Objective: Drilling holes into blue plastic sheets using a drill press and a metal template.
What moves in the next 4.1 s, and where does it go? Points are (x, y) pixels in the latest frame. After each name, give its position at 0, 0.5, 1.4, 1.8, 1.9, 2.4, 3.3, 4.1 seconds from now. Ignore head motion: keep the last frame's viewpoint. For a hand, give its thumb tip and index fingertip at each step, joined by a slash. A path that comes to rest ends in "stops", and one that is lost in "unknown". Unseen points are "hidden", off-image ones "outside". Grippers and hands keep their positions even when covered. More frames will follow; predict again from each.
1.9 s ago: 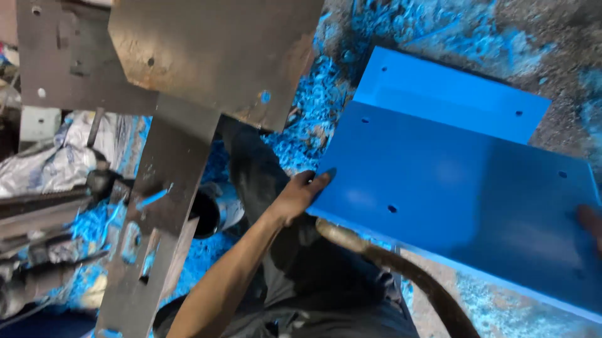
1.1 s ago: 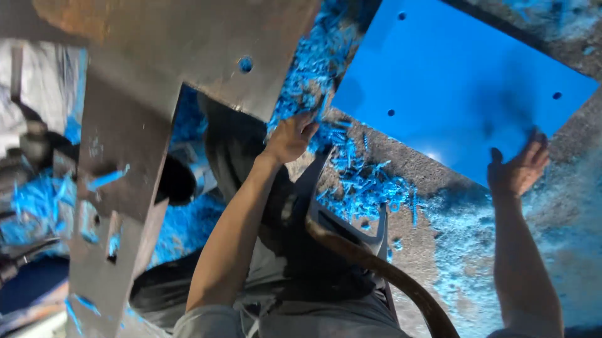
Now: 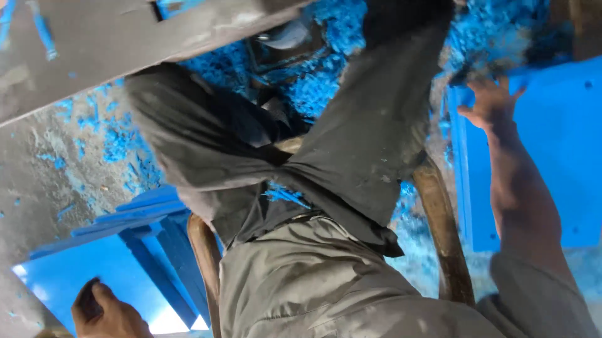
undrilled blue plastic sheet: (94, 286) (26, 304) (67, 279) (68, 231) (88, 241) (116, 189) (227, 91) (237, 97)
left hand: (104, 291)/(98, 287) (116, 328)/outside (88, 337)/outside (64, 290)/(63, 307) (77, 296)/(75, 316) (93, 274)/(88, 282) (261, 182)/(263, 156) outside
right hand: (456, 109)/(469, 86) (219, 169)/(217, 150) outside/(4, 208) (81, 179)/(113, 174) (86, 174)/(119, 167) (135, 153)/(151, 113) outside outside

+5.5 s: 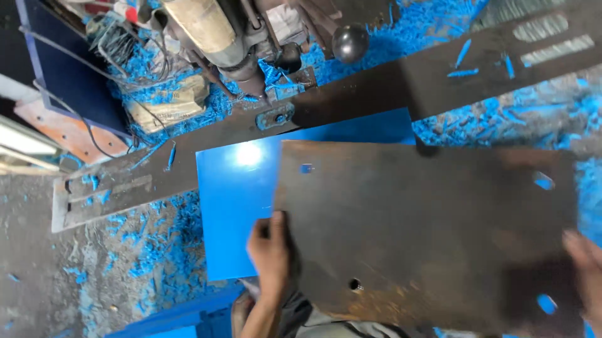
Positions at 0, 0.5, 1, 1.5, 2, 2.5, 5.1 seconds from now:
undrilled blue plastic sheet: (246, 202) (246, 202) (251, 240) (256, 282) (252, 274) (223, 304) (124, 283)
rusty metal template plate with holes: (425, 235) (335, 218) (323, 211) (325, 203) (326, 206) (355, 226) (251, 200)
left hand: (277, 216)/(281, 223) (219, 245)/(226, 256) (217, 239)/(222, 249) (221, 229)/(221, 247) (218, 213)/(218, 231) (153, 234)/(152, 263) (302, 246)/(321, 221)
right hand: (601, 222)/(573, 214) (451, 194)/(449, 188) (443, 202)/(451, 194) (442, 204)/(451, 200) (444, 219)/(454, 208) (437, 237)/(443, 226) unknown

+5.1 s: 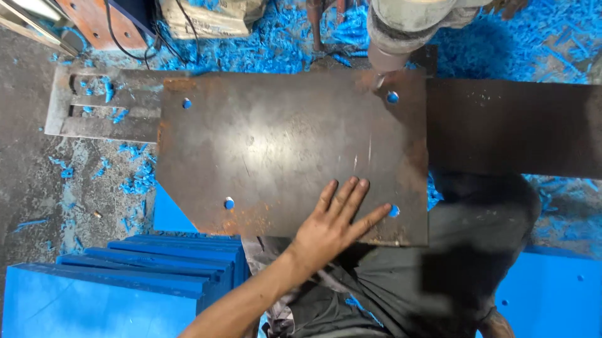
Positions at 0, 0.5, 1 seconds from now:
left hand: (354, 222)/(389, 204) (340, 224)/(376, 200) (387, 232)/(417, 209)

